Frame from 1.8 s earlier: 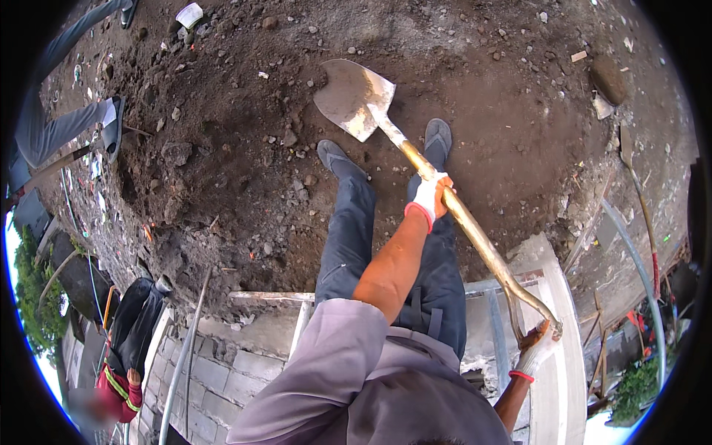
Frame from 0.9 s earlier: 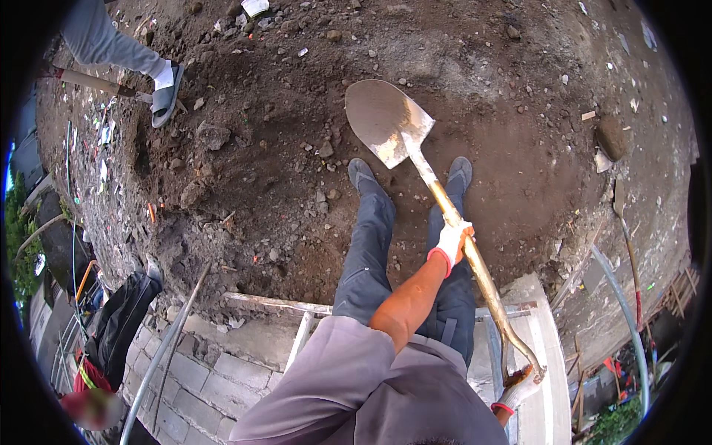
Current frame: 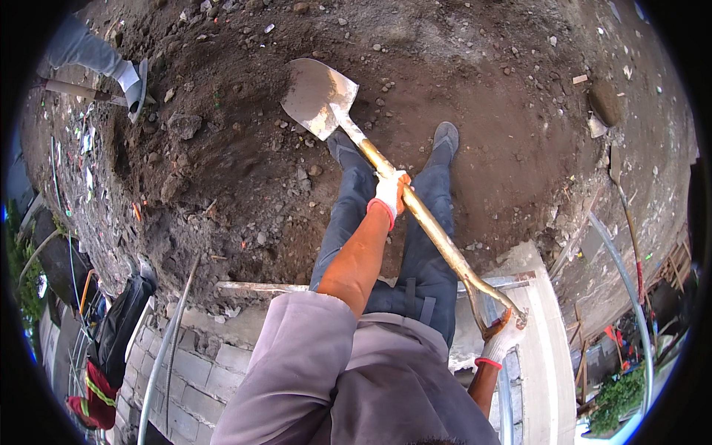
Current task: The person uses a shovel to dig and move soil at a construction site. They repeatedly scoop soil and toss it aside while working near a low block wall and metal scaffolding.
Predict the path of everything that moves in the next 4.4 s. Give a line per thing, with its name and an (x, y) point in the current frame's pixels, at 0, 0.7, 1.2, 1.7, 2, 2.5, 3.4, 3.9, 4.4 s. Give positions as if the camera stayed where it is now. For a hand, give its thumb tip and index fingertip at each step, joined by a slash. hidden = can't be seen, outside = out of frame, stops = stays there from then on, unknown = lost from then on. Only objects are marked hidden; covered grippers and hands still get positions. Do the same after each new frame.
shovel with golden shaft: (398, 187) (425, 180) (381, 176) (385, 174) (377, 179) (332, 151) (323, 161) (255, 157) (369, 128)
left hand: (407, 179)/(405, 178) (452, 195)/(448, 194) (386, 163)/(385, 164) (401, 175)/(396, 172) (385, 169)/(380, 168) (315, 123)/(314, 127) (336, 154)/(333, 157) (231, 112)/(239, 116) (376, 119)/(376, 118)
right hand: (510, 311)/(521, 309) (545, 342)/(557, 340) (503, 310)/(513, 310) (512, 323)/(530, 318) (502, 312)/(518, 306) (467, 305)/(488, 298) (454, 300)/(471, 294) (353, 301)/(382, 286) (469, 316)/(485, 308)

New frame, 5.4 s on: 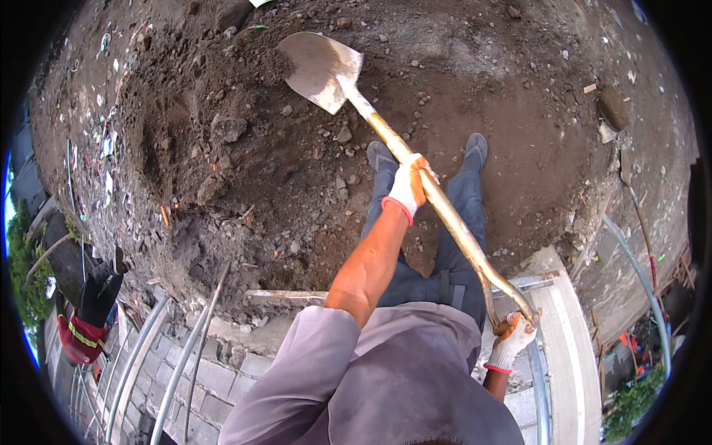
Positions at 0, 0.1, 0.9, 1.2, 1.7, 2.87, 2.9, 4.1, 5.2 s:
shovel with golden shaft: (412, 167) (447, 181) (393, 196) (462, 208) (468, 208) (397, 202) (396, 201) (393, 202) (491, 161)
left hand: (425, 163)/(422, 168) (468, 194)/(465, 199) (384, 172)/(380, 177) (477, 214)/(474, 217) (483, 212)/(481, 214) (392, 175)/(389, 178) (385, 172)/(381, 176) (383, 182)/(380, 184) (504, 165)/(500, 163)
right hand: (519, 315)/(535, 311) (541, 343)/(551, 339) (515, 295)/(525, 284) (556, 325)/(569, 319) (558, 322)/(569, 321) (513, 292)/(525, 283) (512, 290)/(524, 280) (522, 292)/(540, 280) (575, 299)/(580, 298)

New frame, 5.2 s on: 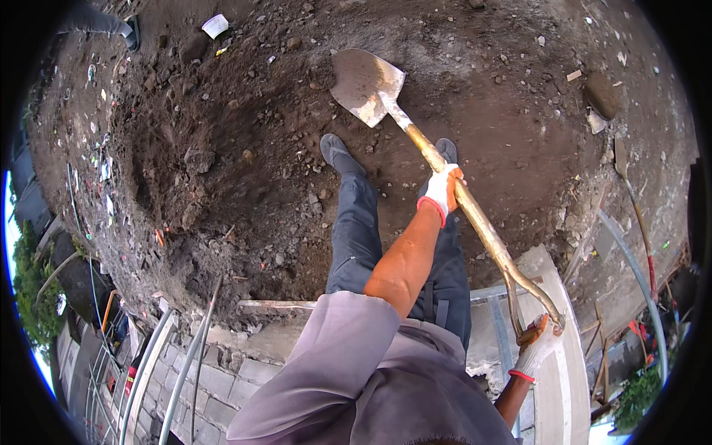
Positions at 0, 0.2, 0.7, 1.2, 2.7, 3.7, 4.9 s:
shovel with golden shaft: (445, 174) (384, 169) (284, 198) (444, 190) (432, 131) (365, 151) (189, 245)
left hand: (461, 176)/(457, 174) (389, 152)/(386, 153) (261, 161)/(259, 166) (471, 206)/(466, 203) (451, 146)/(449, 144) (371, 131)/(368, 133) (239, 154)/(253, 147)
right hand: (545, 318)/(553, 316) (505, 288)/(523, 282) (415, 278)/(446, 256) (558, 371)/(572, 366) (508, 328)/(511, 329) (466, 284)/(495, 275) outside

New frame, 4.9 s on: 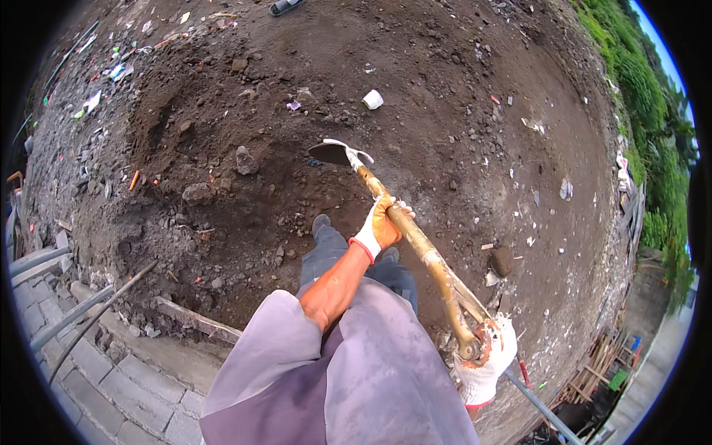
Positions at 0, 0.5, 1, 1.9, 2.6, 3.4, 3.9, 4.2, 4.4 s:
shovel with golden shaft: (398, 218) (415, 204) (387, 232) (321, 217) (323, 181) (351, 153) (358, 164) (349, 157) (342, 157)
left hand: (393, 202)/(397, 204) (265, 296)/(272, 297) (374, 345)/(382, 341) (327, 347)/(333, 344) (366, 339)/(370, 336) (391, 334)/(395, 333) (340, 283)/(347, 279) (353, 297)/(356, 290) (360, 322)/(363, 315)
right hand: (460, 336)/(478, 323) (445, 252)/(450, 213) (391, 244)/(396, 211) (286, 165)/(295, 145) (260, 110)/(275, 108) (281, 96)/(294, 80) (295, 109)/(306, 95) (273, 95)/(289, 75) (255, 106)/(272, 84)

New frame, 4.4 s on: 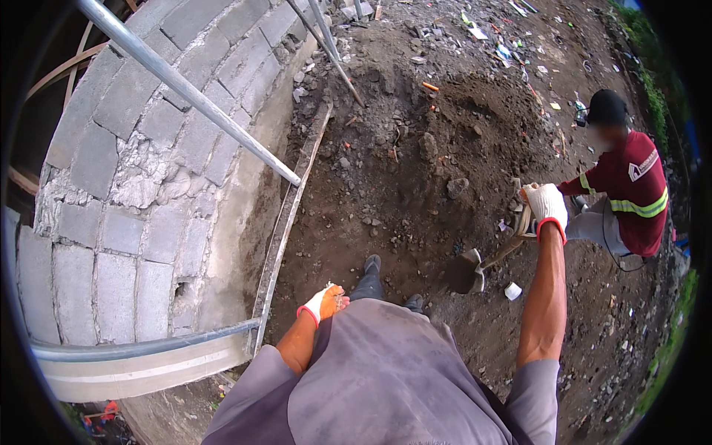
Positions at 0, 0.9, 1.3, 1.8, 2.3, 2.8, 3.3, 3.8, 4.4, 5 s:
shovel with golden shaft: (498, 254) (465, 253) (419, 248) (334, 195) (295, 182) (307, 220) (328, 267) (363, 287) (330, 291) (329, 259)
left hand: (340, 287)/(343, 291) (198, 132)/(191, 133) (214, 98)/(207, 99) (220, 103)/(212, 106) (301, 242)/(311, 245) (307, 271)/(318, 267) (351, 317)/(349, 323) (419, 371)/(425, 365) (409, 337)/(404, 336) (362, 319)/(362, 323)
right hand: (528, 189)/(539, 198) (514, 220)/(519, 228) (453, 252)/(460, 257) (366, 152)/(388, 162) (336, 166)/(324, 185) (324, 245)/(322, 256) (349, 247)/(360, 255) (349, 289)/(354, 286) (313, 293)/(316, 290) (319, 255)/(322, 253)

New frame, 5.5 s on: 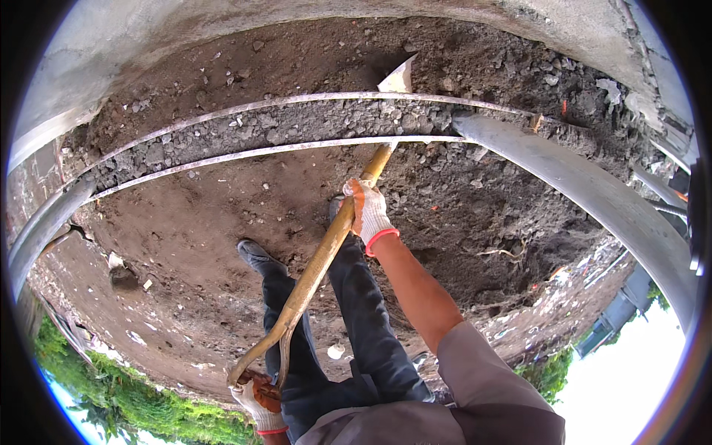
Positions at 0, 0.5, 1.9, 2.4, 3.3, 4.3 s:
shovel with golden shaft: (334, 236) (370, 278) (317, 212) (381, 290) (249, 256) (367, 259)
left hand: (253, 379)/(246, 375) (223, 377)/(213, 367) (224, 354)/(218, 354) (252, 365)/(235, 353) (227, 427)/(230, 424) (229, 354)/(218, 347)
right hand: (347, 182)/(352, 188) (403, 235)/(398, 242) (335, 162)/(338, 166) (439, 241)/(432, 247) (232, 258)/(240, 257) (410, 205)/(405, 214)

